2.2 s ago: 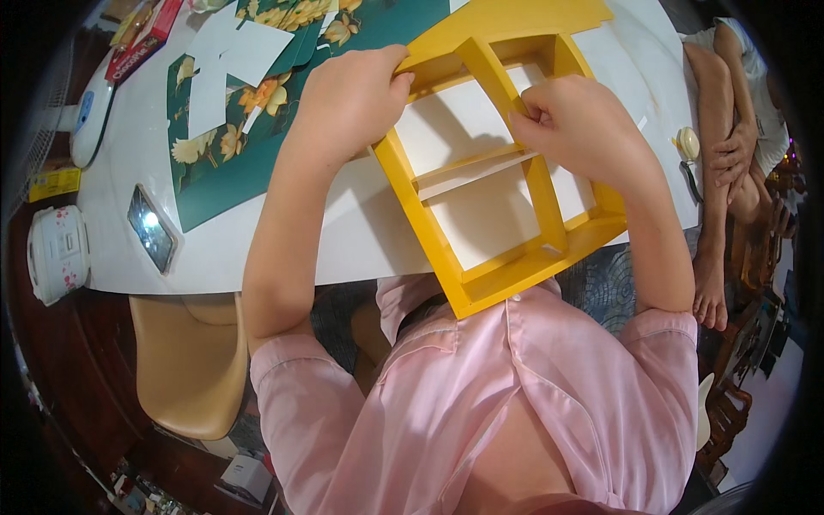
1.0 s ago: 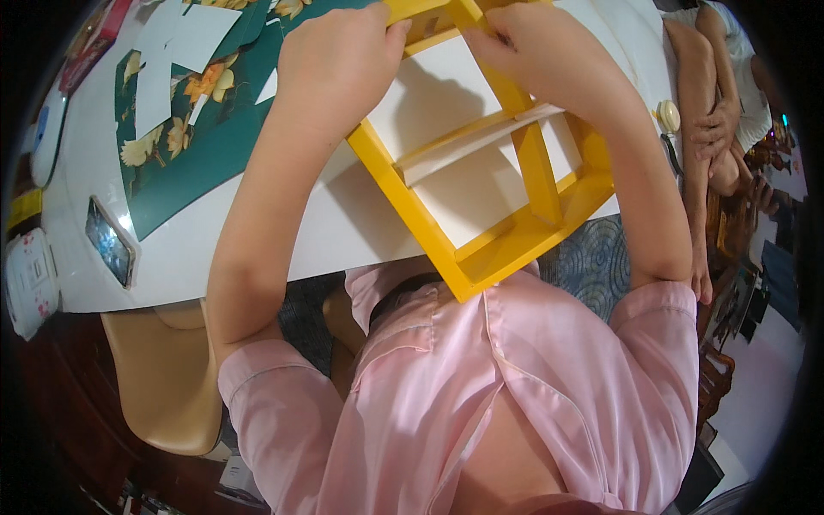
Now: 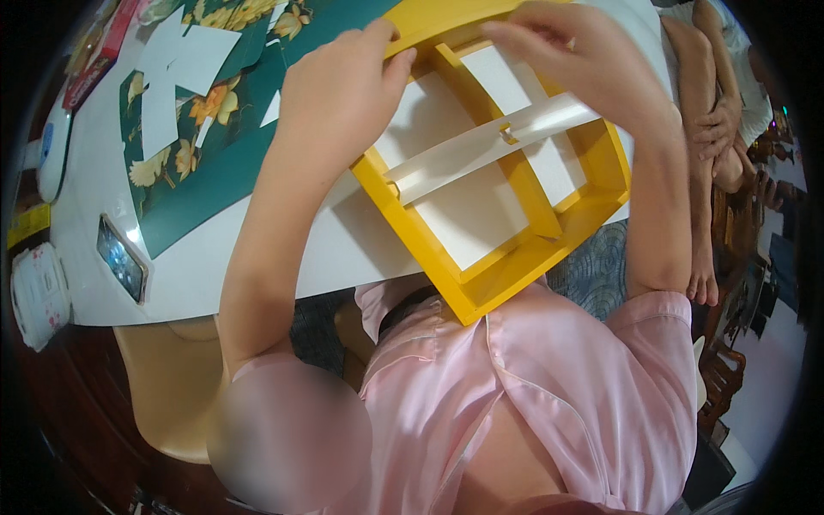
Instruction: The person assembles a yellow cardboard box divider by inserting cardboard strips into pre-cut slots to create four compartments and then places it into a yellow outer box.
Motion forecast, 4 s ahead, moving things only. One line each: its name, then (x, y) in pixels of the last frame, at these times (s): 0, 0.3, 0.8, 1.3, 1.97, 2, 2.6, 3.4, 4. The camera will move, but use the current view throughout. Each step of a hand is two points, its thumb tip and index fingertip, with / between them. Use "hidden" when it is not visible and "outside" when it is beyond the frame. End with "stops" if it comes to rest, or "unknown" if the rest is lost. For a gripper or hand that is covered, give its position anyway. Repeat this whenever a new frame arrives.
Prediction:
yellow cardboard box tray: (492, 161) (455, 152) stops
yellow and white folded divider strip: (500, 139) (500, 139) (481, 143) (469, 151) (466, 144) (467, 145) (467, 140) (493, 146) (505, 129)
left hand: (408, 55)/(383, 43) (495, 156)/(484, 99) (461, 164)/(455, 155) (452, 176)/(442, 174) (448, 177)/(442, 170) (448, 178)/(442, 170) (457, 173)/(444, 161) (441, 178)/(454, 162) (468, 159)/(485, 114)
right hand: (510, 49)/(519, 51) (604, 125)/(580, 78) (581, 105)/(573, 98) (575, 101)/(564, 91) (564, 98)/(556, 86) (563, 99)/(554, 86) (539, 117)/(539, 118) (537, 124)/(514, 113) (539, 119)/(525, 109)

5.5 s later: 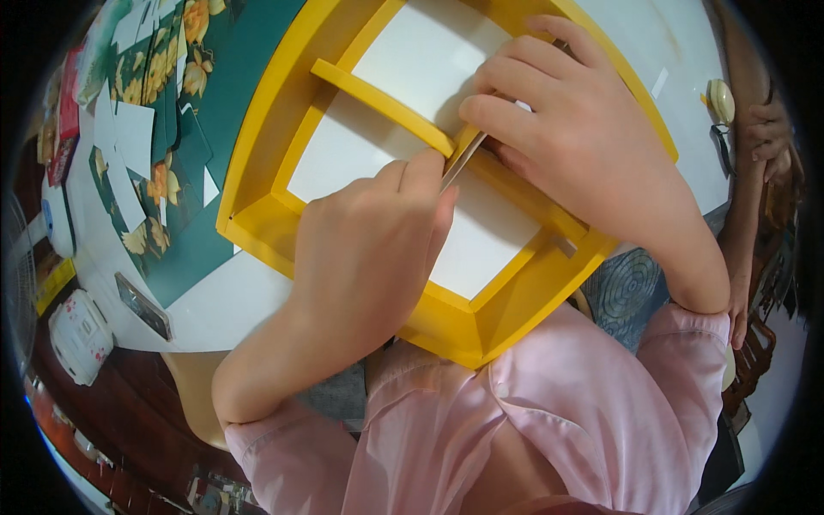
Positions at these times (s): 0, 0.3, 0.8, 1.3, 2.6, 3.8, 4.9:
yellow cardboard box tray: (444, 161) (444, 161) (444, 161) (443, 144) (430, 144) (445, 150) (492, 152)
yellow and white folded divider strip: (460, 154) (459, 150) (454, 147) (479, 120) (447, 138) (484, 109) (507, 184)
left hand: (443, 197)/(419, 193) (439, 196)/(422, 192) (432, 193)/(433, 95) (417, 200)/(455, 121) (360, 218)/(332, 206) (360, 264)/(256, 205) (482, 327)/(473, 289)
right hand: (510, 131)/(477, 111) (496, 137)/(478, 114) (534, 120)/(492, 72) (606, 75)/(584, 18) (575, 57)/(568, 38) (418, 215)/(401, 201) (621, 19)/outside

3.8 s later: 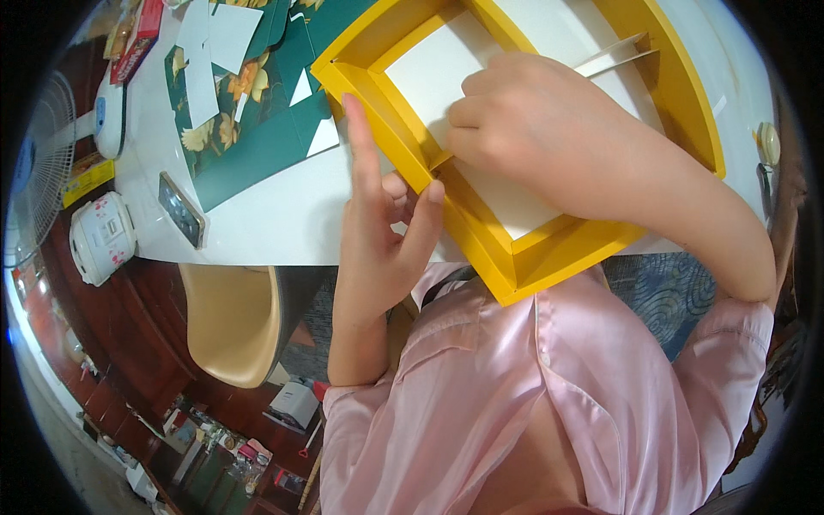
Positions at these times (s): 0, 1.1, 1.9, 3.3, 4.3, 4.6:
yellow cardboard box tray: (521, 122) (573, 134) (567, 134) (557, 135) (563, 125) (521, 145)
yellow and white folded divider strip: (573, 75) (585, 137) (585, 137) (577, 130) (502, 160) (502, 160)
notched yellow cardboard strip with white back: (197, 64) (197, 64) (197, 64) (197, 64) (197, 64) (203, 46)
left hand: (433, 188)/(346, 112) (538, 273)/(538, 230) (549, 191)/(531, 90) (550, 204)/(543, 116) (277, 111)/(252, 68) (232, 73)/(211, 74)
right hand: (497, 156)/(484, 140) (687, 34)/(687, 11) (676, 127)/(676, 106) (621, 146)/(604, 119) (685, 100)/(692, 69) (651, 77)/(651, 24)

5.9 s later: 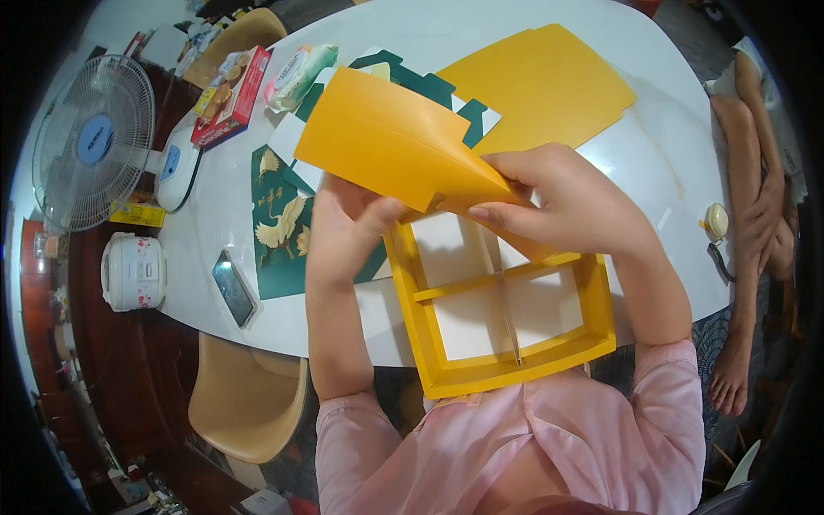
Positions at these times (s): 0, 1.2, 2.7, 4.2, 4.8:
notched yellow cardboard strip with white back: (418, 152) (441, 221) (468, 212) (470, 211) (483, 229)
left hand: (405, 208)/(390, 143) (380, 219)/(365, 178) (436, 215)/(436, 191) (409, 215)/(406, 203) (438, 214)/(434, 198)
right hand: (484, 219)/(492, 194) (495, 252)/(481, 208) (503, 204)/(508, 179) (535, 187)/(525, 168) (528, 202)/(533, 192)

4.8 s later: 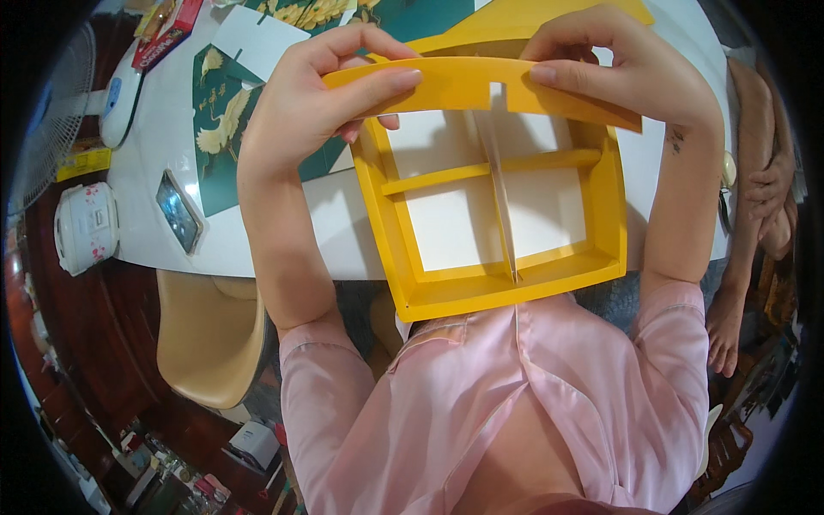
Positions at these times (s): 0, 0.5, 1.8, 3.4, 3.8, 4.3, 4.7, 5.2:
notched yellow cardboard strip with white back: (492, 85) (582, 85) (623, 51) (732, 111) stops
notched yellow cardboard strip with white back: (257, 39) hidden (258, 37) (439, 39) (456, 49) (461, 63) (468, 88) (487, 107)
left hand: (416, 79)/(411, 65) (391, 46)/(371, 17) (308, 41)/(305, 45) (428, 98)/outside (436, 89)/(416, 3) (395, 76)/(405, 33) (336, 101)/(353, 46) (414, 162)/(429, 87)
right hand: (539, 77)/(542, 71) (596, 96)/(601, 91) (634, 63)/(637, 52) (506, 159)/(494, 15) (510, 119)/(504, 45) (507, 122)/(515, 109) (538, 131)/(533, 95) (535, 139)/(522, 80)

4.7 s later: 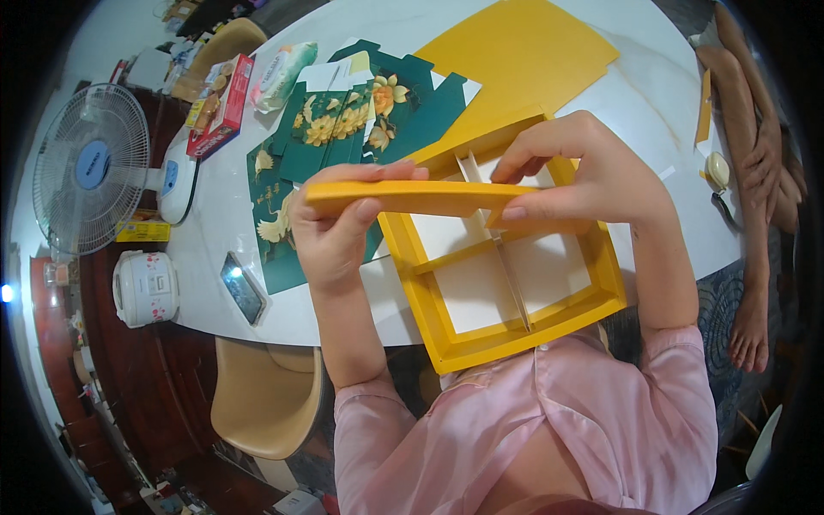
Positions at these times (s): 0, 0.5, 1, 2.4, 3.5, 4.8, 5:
notched yellow cardboard strip with white back: (704, 108) (704, 108) (704, 108) (704, 108) (452, 114) (517, 129) hidden
notched yellow cardboard strip with white back: (444, 198) (474, 200) (476, 203) (456, 130) (479, 202) (472, 146) (472, 144)
left hand: (370, 213)/(376, 172) (433, 246)/(436, 188) (444, 238)/(447, 193) (384, 142)/(396, 133) (416, 172)/(432, 135) (422, 139)/(414, 130) (419, 136)/(407, 131)
right hand: (510, 209)/(508, 180) (519, 212)/(501, 167) (518, 220)/(502, 172) (520, 144)/(527, 144) (528, 125)/(491, 91) (528, 141)/(506, 137) (538, 149)/(508, 146)

